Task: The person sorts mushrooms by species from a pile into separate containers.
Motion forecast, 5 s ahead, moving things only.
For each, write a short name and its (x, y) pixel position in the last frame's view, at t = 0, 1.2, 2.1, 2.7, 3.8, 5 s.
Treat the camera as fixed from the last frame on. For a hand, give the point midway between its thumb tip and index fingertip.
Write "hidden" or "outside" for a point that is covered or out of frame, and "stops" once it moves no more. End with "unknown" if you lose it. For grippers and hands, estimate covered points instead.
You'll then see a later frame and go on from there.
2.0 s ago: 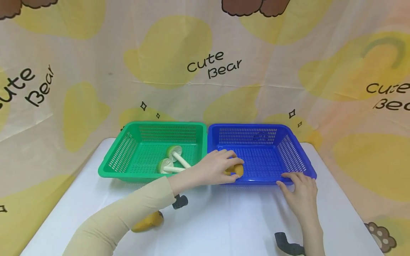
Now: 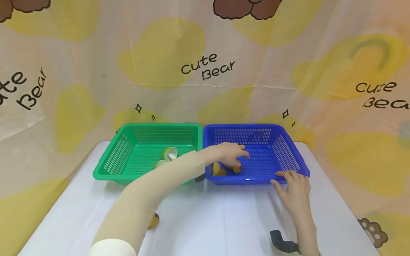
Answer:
yellow-brown toy mushroom: (153, 222) (153, 222) (153, 222) (142, 220) (144, 220) (194, 186)
left hand: (243, 163) (209, 180) (159, 201) (148, 216) (150, 218) (198, 188)

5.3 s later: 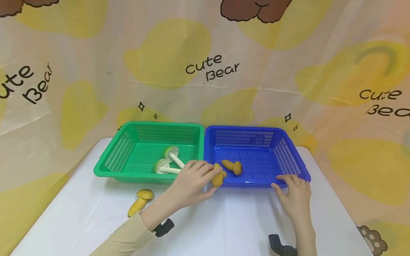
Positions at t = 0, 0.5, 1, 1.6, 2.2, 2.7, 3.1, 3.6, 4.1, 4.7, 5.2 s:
yellow-brown toy mushroom: (216, 179) (236, 166) (241, 158) (236, 156) (230, 155) stops
left hand: (217, 179) (235, 168) (241, 161) (238, 159) (234, 159) (226, 163) (208, 174) (176, 189) (146, 192) (138, 195) (139, 197)

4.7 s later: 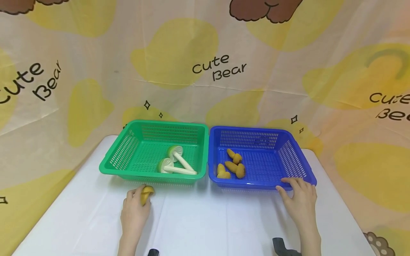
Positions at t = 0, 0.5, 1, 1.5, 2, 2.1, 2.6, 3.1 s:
yellow toy mushroom: (146, 195) (148, 196) (166, 195) (185, 189) (213, 173) (218, 169) (239, 162) hidden
left hand: (143, 193) (144, 196) (163, 195) (182, 189) (209, 172) (214, 169) (236, 161) unknown

